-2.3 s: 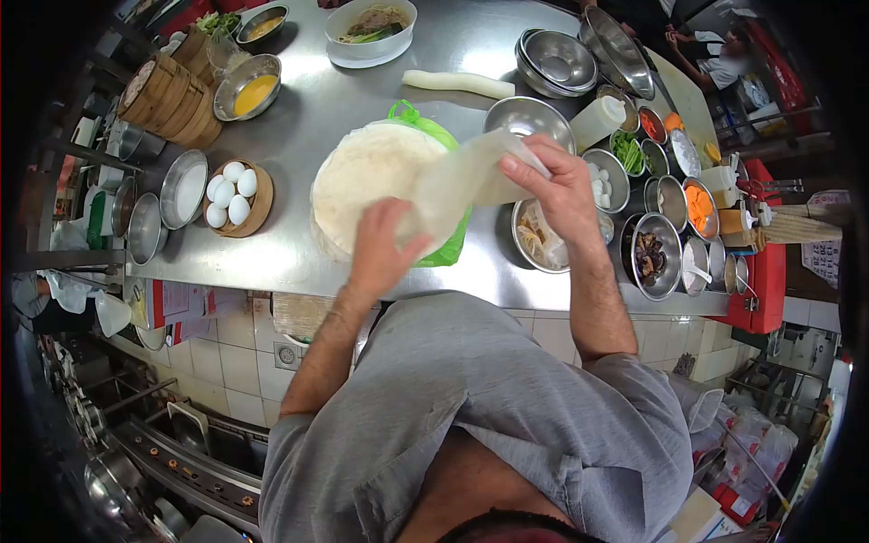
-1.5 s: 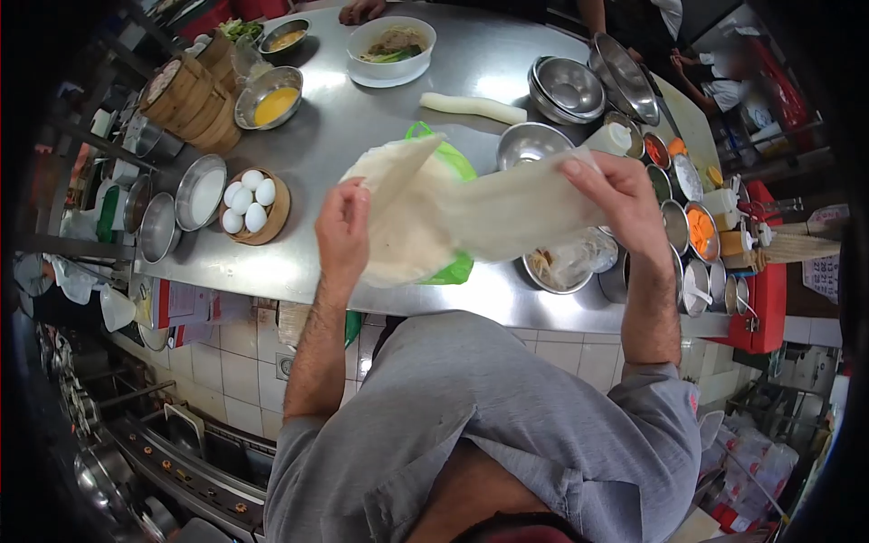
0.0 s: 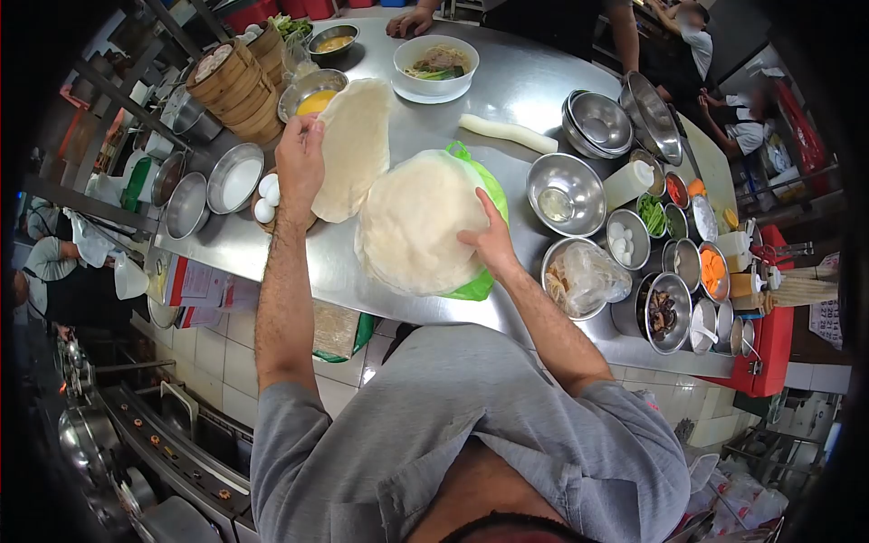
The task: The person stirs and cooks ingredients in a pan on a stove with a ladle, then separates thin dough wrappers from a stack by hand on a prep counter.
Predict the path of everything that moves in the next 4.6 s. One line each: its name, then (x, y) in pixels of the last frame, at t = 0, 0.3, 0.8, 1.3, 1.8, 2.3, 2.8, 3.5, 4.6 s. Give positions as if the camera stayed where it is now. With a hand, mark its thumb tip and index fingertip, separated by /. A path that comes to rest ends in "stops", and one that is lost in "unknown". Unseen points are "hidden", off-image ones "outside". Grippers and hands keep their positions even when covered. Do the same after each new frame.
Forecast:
thin round dough wrapper: (424, 224) (426, 225) (378, 254) (378, 254) hidden hidden hidden hidden hidden
thin round dough wrappers stuck together: (353, 147) (362, 126) (433, 203) (432, 209) (435, 206) (437, 203) (438, 202) (436, 204) (431, 213)
left hand: (318, 122)/(317, 126) (326, 95)/(326, 92) (443, 262)/(442, 259) (451, 264)/(447, 252) (468, 259)/(466, 246) (445, 234)/(442, 228) (458, 224)/(455, 218) (465, 213)/(461, 206) (468, 236)/(460, 225)
right hand: (460, 237)/(476, 190) (465, 252)/(479, 206) (504, 211)/(478, 207) (492, 220)/(477, 212) (492, 223)/(479, 213) (474, 235)/(475, 210) (470, 227)/(470, 209) (473, 215)/(472, 203) (476, 238)/(490, 205)

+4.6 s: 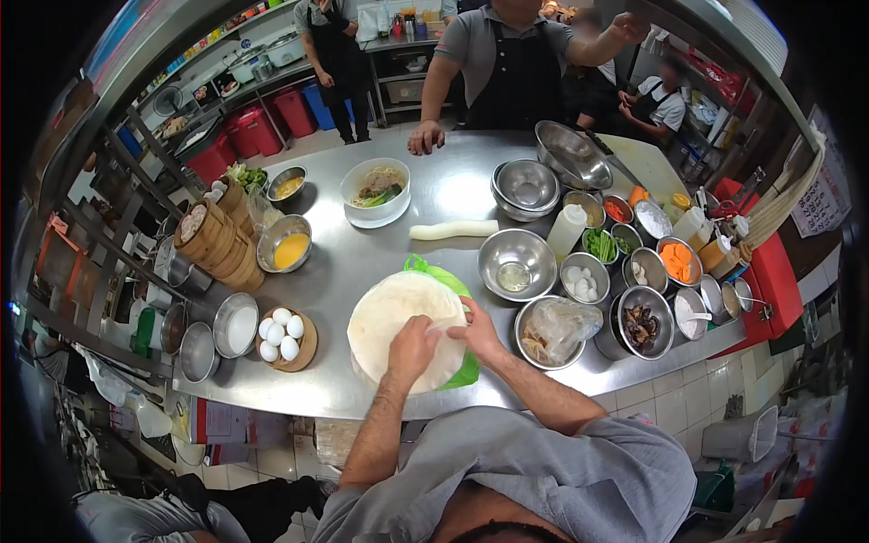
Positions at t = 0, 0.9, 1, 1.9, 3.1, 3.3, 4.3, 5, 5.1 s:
left hand: (438, 333)/(429, 325) (445, 322)/(440, 316) (443, 321)/(438, 317) (442, 320)/(436, 312) (442, 312)/(434, 308) (435, 309)/(429, 308) (435, 329)/(421, 313) (420, 363)/(402, 343) (414, 372)/(396, 355)
right hand: (447, 332)/(451, 300) (449, 320)/(446, 302) (449, 323)/(446, 298) (450, 317)/(446, 302) (446, 308)/(445, 299) (445, 311)/(441, 292) (448, 304)/(448, 301) (429, 336)/(417, 321) (428, 336)/(418, 321)

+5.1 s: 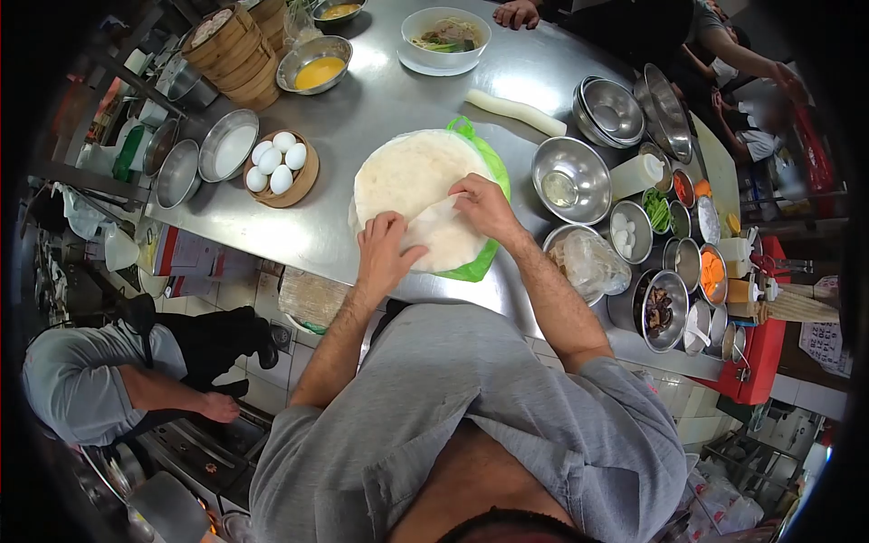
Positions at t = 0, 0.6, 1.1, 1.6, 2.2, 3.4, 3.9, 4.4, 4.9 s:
left hand: (420, 248)/(407, 221) (400, 252)/(387, 238) (394, 250)/(387, 244) (386, 253)/(381, 247) (385, 241)/(355, 231) (391, 238)/(384, 227) (418, 229)/(407, 212) (432, 187)/(426, 191) (437, 189)/(429, 187)
right hand: (450, 212)/(446, 192) (413, 239)/(411, 232) (405, 244)/(398, 235) (399, 244)/(394, 238) (385, 232)/(383, 227) (430, 228)/(432, 217) (458, 208)/(457, 197) (469, 208)/(491, 177) (478, 198)/(485, 167)

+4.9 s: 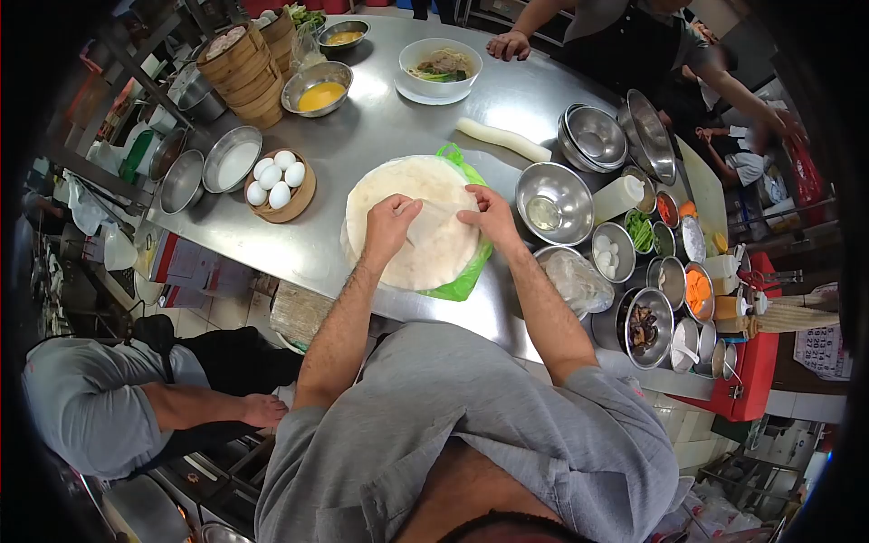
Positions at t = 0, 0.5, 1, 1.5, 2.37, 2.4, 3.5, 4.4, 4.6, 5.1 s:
left hand: (422, 206)/(415, 205) (458, 215)/(454, 196) (451, 209)/(459, 202) (457, 209)/(456, 202) (456, 210)/(454, 204) (456, 210)/(454, 204) (460, 205)/(458, 202) (458, 201)/(455, 198) (459, 209)/(452, 190) (380, 242)/(364, 221)
right hand: (461, 217)/(468, 188) (467, 216)/(468, 188) (468, 217)/(470, 188) (465, 219)/(469, 191) (465, 208)/(464, 199) (465, 208)/(464, 199) (468, 210)/(469, 198) (466, 207)/(465, 189) (466, 207)/(464, 190) (422, 258)/(400, 220)

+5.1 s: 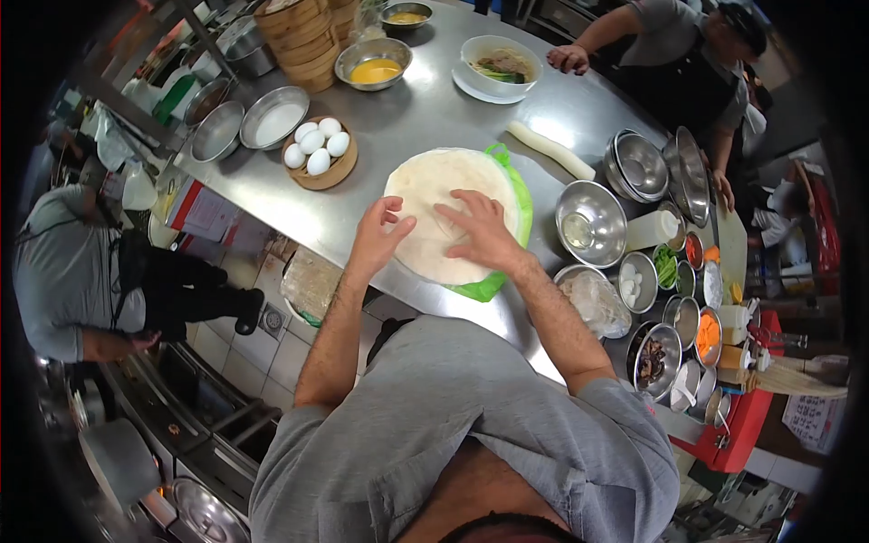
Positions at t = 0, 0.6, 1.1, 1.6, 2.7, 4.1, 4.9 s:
left hand: (416, 227)/(402, 204) (418, 247)/(414, 229) (417, 232)/(412, 226) (410, 239)/(405, 230) (400, 230)/(395, 219) (394, 223)/(391, 213) (405, 223)/(404, 210)
right hand: (455, 252)/(441, 210) (439, 237)/(438, 229) (448, 238)/(446, 226) (424, 241)/(418, 222) (414, 226)/(412, 223) (411, 218)/(413, 216) (414, 218)/(415, 207)

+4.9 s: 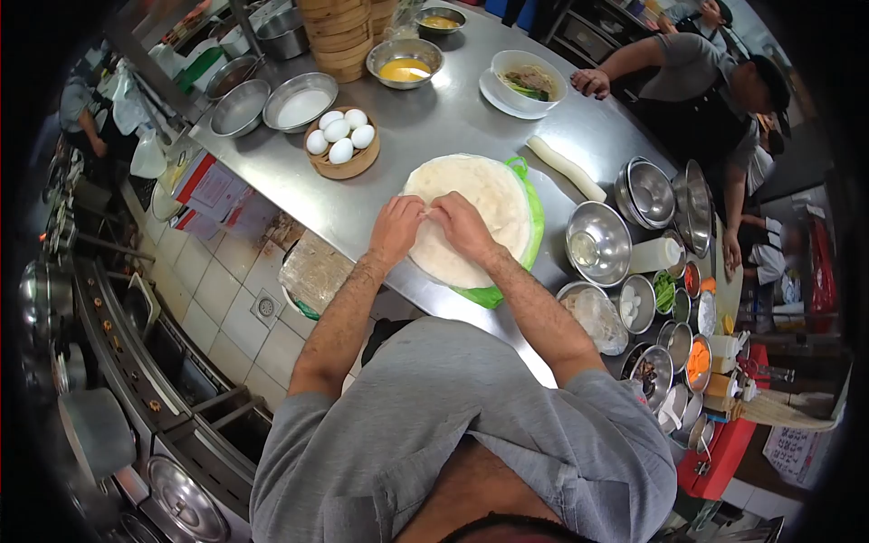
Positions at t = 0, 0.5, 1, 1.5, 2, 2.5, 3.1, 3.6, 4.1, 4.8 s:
left hand: (422, 222)/(424, 208) (467, 232)/(470, 217) (468, 206)/(463, 200) (490, 211)/(483, 202) (504, 212)/(498, 202) (499, 212)/(491, 208) (505, 214)/(500, 205) (504, 208)/(497, 202) (502, 211)/(501, 202) (499, 200)/(493, 194)
right hand: (435, 217)/(436, 207) (491, 246)/(497, 209) (488, 221)/(488, 211) (509, 215)/(516, 195) (513, 219)/(518, 201) (510, 225)/(514, 209) (514, 218)/(515, 206) (511, 214)/(511, 206) (518, 216)/(518, 202) (513, 208)/(510, 192)

